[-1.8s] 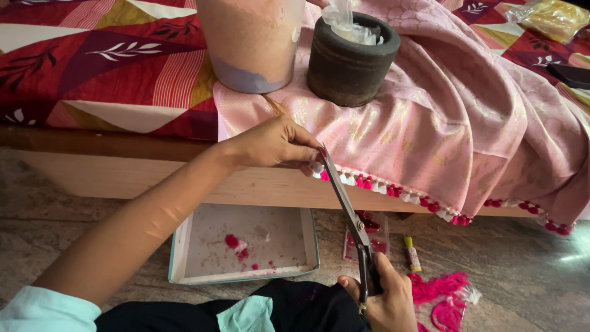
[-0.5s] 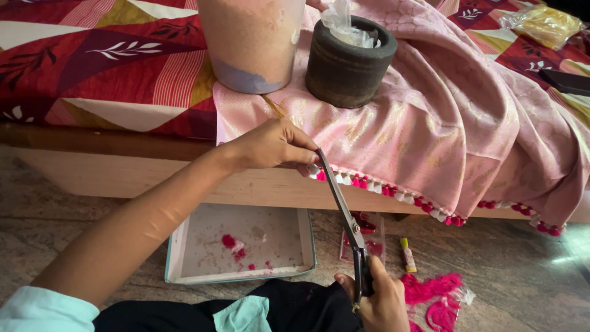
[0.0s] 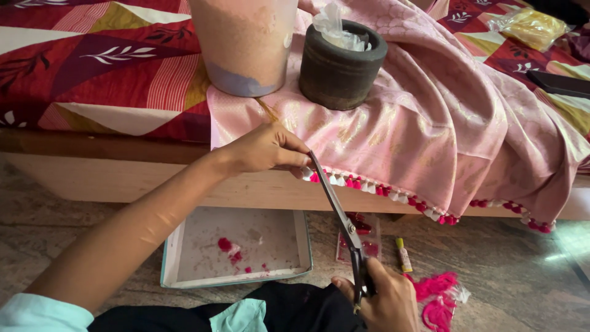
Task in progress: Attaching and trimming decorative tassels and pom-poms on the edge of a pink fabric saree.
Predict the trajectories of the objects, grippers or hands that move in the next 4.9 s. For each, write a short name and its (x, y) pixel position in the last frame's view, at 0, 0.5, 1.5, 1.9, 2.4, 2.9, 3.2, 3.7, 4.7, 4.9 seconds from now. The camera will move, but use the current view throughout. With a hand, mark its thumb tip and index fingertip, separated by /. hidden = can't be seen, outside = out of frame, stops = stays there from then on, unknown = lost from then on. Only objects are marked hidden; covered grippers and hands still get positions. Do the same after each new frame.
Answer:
large black-handled scissors: (349, 230) (351, 231) (356, 224) (356, 225) (359, 224) (355, 218) (356, 219) (364, 221) (358, 217) (360, 218)
right hand: (336, 280)/(366, 279) (336, 279)/(369, 284) (341, 275)/(383, 277) (344, 277)/(377, 274) (341, 283)/(383, 274) (344, 270)/(380, 266) (347, 271)/(380, 267) (353, 274)/(387, 269) (354, 270)/(384, 266) (348, 273)/(385, 263)

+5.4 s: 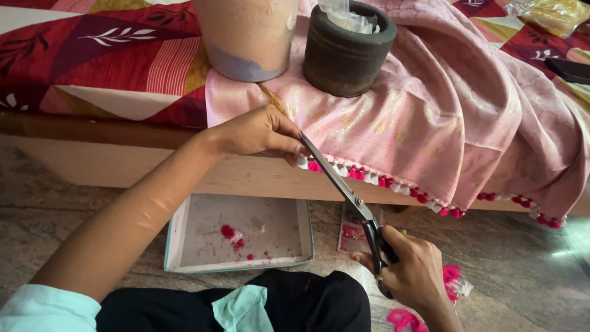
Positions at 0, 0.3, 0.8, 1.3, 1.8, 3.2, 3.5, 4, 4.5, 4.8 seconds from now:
large black-handled scissors: (358, 203) (360, 214) (380, 225) (385, 225) (381, 203) (378, 203) (376, 200) (370, 195) (375, 203) (369, 198)
pink saree with tassels: (418, 117) (413, 115) (412, 111) (397, 107) (398, 106) (394, 109) stops
left hand: (300, 149)/(309, 152) (294, 167)/(304, 168) (281, 154)/(288, 156) (291, 158)/(290, 146) (289, 159)/(289, 159) (287, 164)/(288, 163) (286, 163)/(288, 163) (290, 163)/(291, 164) (291, 162)/(292, 160) (292, 162)/(293, 160)
right hand: (353, 257)/(384, 251) (354, 264)/(387, 261) (383, 265)/(396, 266) (407, 260)/(398, 238) (410, 229)/(393, 208) (398, 235)/(399, 221) (402, 233)/(392, 202) (388, 225)/(377, 209) (395, 239)/(382, 217) (392, 229)/(386, 201)

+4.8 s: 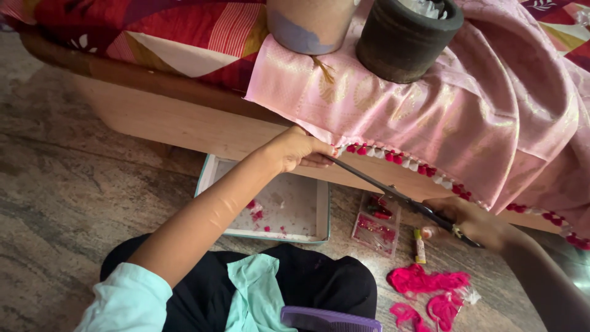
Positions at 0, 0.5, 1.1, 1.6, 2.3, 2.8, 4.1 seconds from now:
purple comb: (330, 319) (330, 319) (330, 319) (330, 319) (330, 319) (330, 319) (326, 304)
small loose bunch of pink thread: (408, 315) (408, 315) (408, 315) (408, 315) (408, 315) (408, 315) (400, 299)
pink saree with tassels: (452, 108) (452, 107) (461, 110) (452, 109) (448, 112) (450, 124) (408, 115)
left hand: (333, 149)/(334, 147) (336, 148)/(334, 150) (328, 161)/(336, 147) (335, 146)/(340, 155) (319, 138)/(322, 144) (313, 152)/(319, 153) (287, 295)/(290, 291)
right hand: (425, 234)/(420, 206) (416, 242)/(426, 238) unknown

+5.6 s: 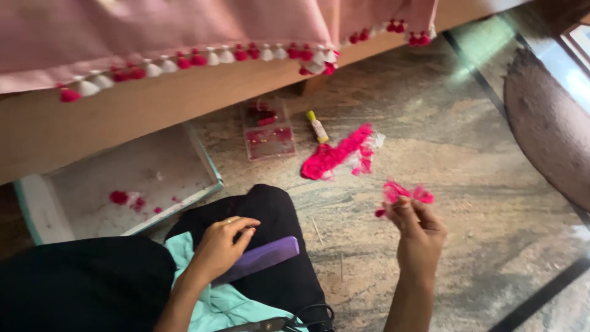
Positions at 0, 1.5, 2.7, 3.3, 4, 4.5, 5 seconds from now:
purple comb: (256, 259) (258, 281) (290, 210) (288, 209) (280, 276) hidden hidden
pink tassel thread bundle with needle: (384, 211) (293, 186) (283, 232) (281, 234) (209, 208) (185, 161) (186, 156)
pink saree with tassels: (240, 23) (240, 23) (240, 23) (240, 23) (240, 23) (240, 23) outside
left hand: (252, 230)/(257, 223) (290, 167)/(293, 163) (268, 247)/(272, 241) (262, 247)/(266, 242) (194, 192)/(201, 186) (121, 96)/(108, 90) (124, 101)/(132, 107)
right hand: (408, 202)/(402, 202) (291, 304)/(288, 283) (310, 240)/(312, 215) (310, 241)/(308, 216) (241, 203)/(240, 191) (176, 123)/(170, 116) (165, 125)/(162, 122)

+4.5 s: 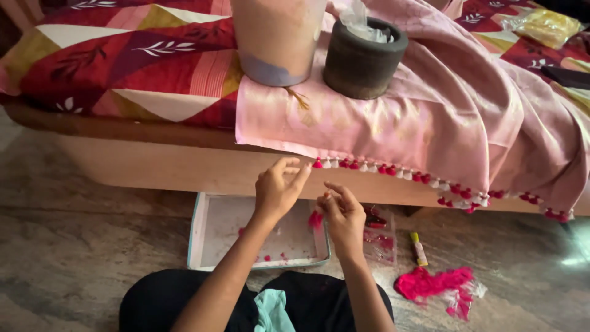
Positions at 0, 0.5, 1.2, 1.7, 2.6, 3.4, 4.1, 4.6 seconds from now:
pink tassel thread bundle with needle: (316, 219) (308, 210) (307, 189) (303, 190) (301, 197) (313, 193) (320, 171) (320, 183)
pink saree with tassels: (433, 118) (431, 118) (421, 116) (423, 118) (424, 116) (432, 119) (436, 112) (438, 120)
left hand: (309, 169)/(299, 161) (300, 167)/(300, 171) (299, 164)/(300, 169) (299, 165)/(302, 168) (305, 166)/(297, 175) (313, 150)/(324, 172) (326, 166)/(316, 157) (320, 160)/(330, 154)
right hand: (329, 195)/(325, 188) (310, 187)/(307, 184) (308, 176)/(307, 172) (307, 175)/(305, 172) (310, 181)/(308, 176) (324, 164)/(319, 165) (339, 163)/(339, 160) (331, 148)/(328, 146)

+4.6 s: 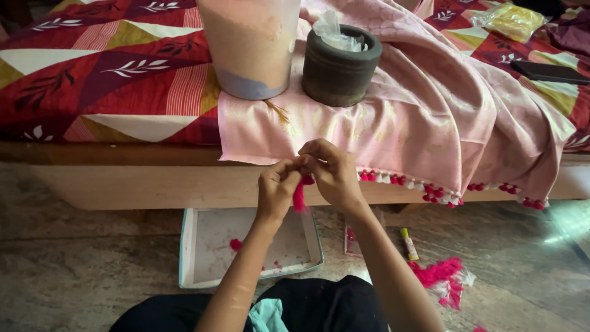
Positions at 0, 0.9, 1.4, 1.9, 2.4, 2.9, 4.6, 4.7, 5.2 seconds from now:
purple comb: hidden hidden hidden hidden hidden hidden (344, 255) (349, 215) (345, 199)
pink tassel thread bundle with needle: (300, 195) (297, 196) (298, 173) (306, 152) (297, 200) (295, 186) stops
left hand: (298, 170)/(308, 163) (296, 175)/(308, 171) (289, 173)/(306, 170) (300, 178)/(304, 174) (297, 181)/(286, 178) (292, 182)/(280, 187) (291, 171)/(298, 179) stops
right hand: (307, 158)/(303, 156) (307, 153)/(305, 151) (319, 116)/(319, 114) (326, 105)/(327, 106) (297, 245)/(292, 243) (310, 172)/(299, 177) (362, 271)/(343, 255) (360, 229)/(340, 213) (357, 206)/(339, 193)

